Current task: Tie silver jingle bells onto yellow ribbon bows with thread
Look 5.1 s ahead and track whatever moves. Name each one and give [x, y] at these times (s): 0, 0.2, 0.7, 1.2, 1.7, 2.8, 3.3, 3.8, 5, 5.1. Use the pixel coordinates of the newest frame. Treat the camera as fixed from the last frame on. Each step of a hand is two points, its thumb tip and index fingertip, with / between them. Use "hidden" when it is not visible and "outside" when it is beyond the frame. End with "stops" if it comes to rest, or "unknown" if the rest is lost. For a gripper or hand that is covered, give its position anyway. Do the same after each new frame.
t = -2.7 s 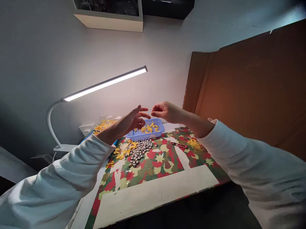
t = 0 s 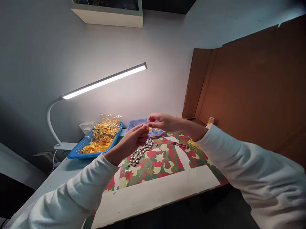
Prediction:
thin yellow thread: [148, 126] [148, 132] [152, 146] [153, 154] [153, 158] [147, 165] [143, 164] [151, 152] [150, 161] [151, 156]
left hand: [149, 125]/[144, 134] [149, 133]/[144, 142] [154, 145]/[150, 154] [154, 152]/[153, 159] [151, 155]/[149, 163] [140, 152]/[141, 155] unknown
right hand: [146, 125]/[150, 128] [149, 131]/[149, 132] [152, 145]/[153, 149] [153, 150]/[155, 155] [153, 154]/[156, 160] [152, 170]/[155, 168] [156, 160]/[157, 164] [157, 151]/[154, 152] [155, 161]/[154, 165] [156, 155]/[152, 156]

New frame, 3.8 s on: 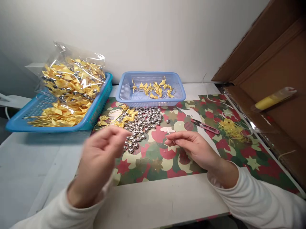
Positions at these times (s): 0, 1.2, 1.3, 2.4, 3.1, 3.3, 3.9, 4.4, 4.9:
thin yellow thread: [160, 141] [157, 153] [159, 146] [158, 152] [157, 155] [158, 157] stops
left hand: [134, 138]/[132, 147] [153, 144]/[150, 152] [153, 145]/[151, 153] [156, 150]/[153, 163] [155, 151]/[148, 164] [154, 152]/[150, 164] stops
right hand: [172, 140]/[166, 139] [164, 149]/[162, 154] [167, 144]/[160, 143] [162, 155]/[159, 159] [161, 157]/[159, 159] [160, 157]/[161, 162] [159, 157]/[164, 167] stops

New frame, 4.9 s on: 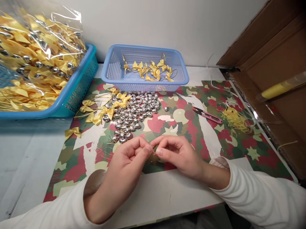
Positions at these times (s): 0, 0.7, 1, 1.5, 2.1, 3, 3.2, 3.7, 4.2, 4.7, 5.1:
thin yellow thread: [154, 151] [154, 150] [154, 150] [155, 149] [155, 150] [155, 150] [155, 149] [157, 152] [156, 155] [179, 159] hidden
left hand: [151, 145]/[146, 159] [150, 144]/[145, 160] [151, 143]/[145, 159] [152, 143]/[149, 157] [153, 143]/[149, 157] [154, 143]/[149, 157] [154, 143]/[151, 156] [156, 144]/[153, 155] [158, 143]/[153, 152] [75, 106]/[80, 108] [46, 120]/[39, 126]
right hand: [156, 151]/[161, 160] [156, 152]/[161, 160] [156, 151]/[161, 159] [156, 151]/[161, 159] [156, 151]/[161, 159] [155, 151]/[161, 160] [156, 151]/[161, 160] [155, 153]/[160, 161] [154, 157]/[163, 162] [185, 156]/[190, 164] unknown

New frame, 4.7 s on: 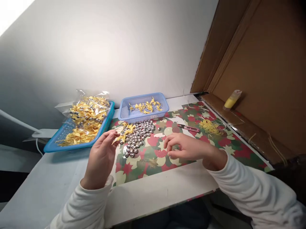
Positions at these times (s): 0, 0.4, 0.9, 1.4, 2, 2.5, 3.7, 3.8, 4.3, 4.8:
thin yellow thread: [165, 156] [164, 131] [150, 126] [142, 136] [145, 145] [145, 150] [155, 111] [160, 105] [231, 69] [285, 71]
left hand: [114, 133]/[114, 134] [98, 143]/[97, 145] [94, 153]/[95, 153] [137, 150]/[132, 143] [141, 149]/[144, 147] [141, 155]/[142, 158] [115, 201]/[108, 199] [131, 205]/[131, 191] [150, 170]/[149, 177] [226, 144]/[221, 136]
right hand: [168, 153]/[172, 158] [169, 130]/[173, 134] [154, 124]/[162, 126] [149, 133]/[153, 134] [148, 143]/[154, 148] [145, 146]/[155, 150] [156, 105]/[161, 111] [161, 96]/[167, 102] [231, 52]/[247, 60] outside

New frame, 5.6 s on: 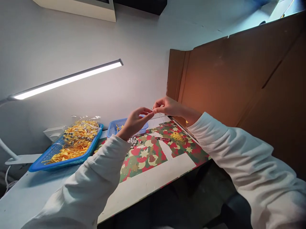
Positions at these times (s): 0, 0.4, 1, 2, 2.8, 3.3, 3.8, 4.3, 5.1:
thin yellow thread: [154, 113] [149, 117] [137, 149] [135, 172] [141, 166] stops
left hand: [154, 114]/[152, 114] [147, 113]/[148, 121] [132, 158]/[126, 166] [92, 203]/[94, 204] [119, 189]/[126, 168] [114, 191]/[123, 170] [123, 193]/[131, 176] [118, 194]/[128, 176] [114, 196]/[126, 179]
right hand: [154, 111]/[157, 114] [148, 116]/[151, 117] [145, 147]/[147, 148] [161, 160]/[163, 163] [163, 159]/[165, 162] [164, 158]/[166, 161] [164, 158]/[165, 162] [164, 158]/[165, 162] [169, 165]/[163, 161]

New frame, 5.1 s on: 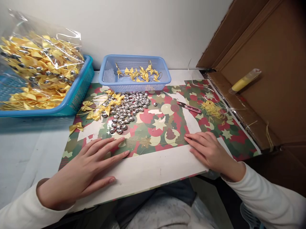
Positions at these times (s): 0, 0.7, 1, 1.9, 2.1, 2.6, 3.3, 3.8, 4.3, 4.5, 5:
thin yellow thread: [151, 141] [153, 142] [154, 142] [153, 141] [160, 141] [154, 142] [155, 142] [159, 142] [155, 143] stops
left hand: [114, 170]/[130, 154] [111, 171]/[125, 151] [119, 169]/[134, 153] [113, 163]/[127, 141] [130, 160]/[142, 141] [114, 164]/[128, 142] [116, 171]/[130, 152] [127, 172]/[140, 150] [116, 173]/[130, 152] [113, 173]/[127, 152] [116, 179]/[131, 156]

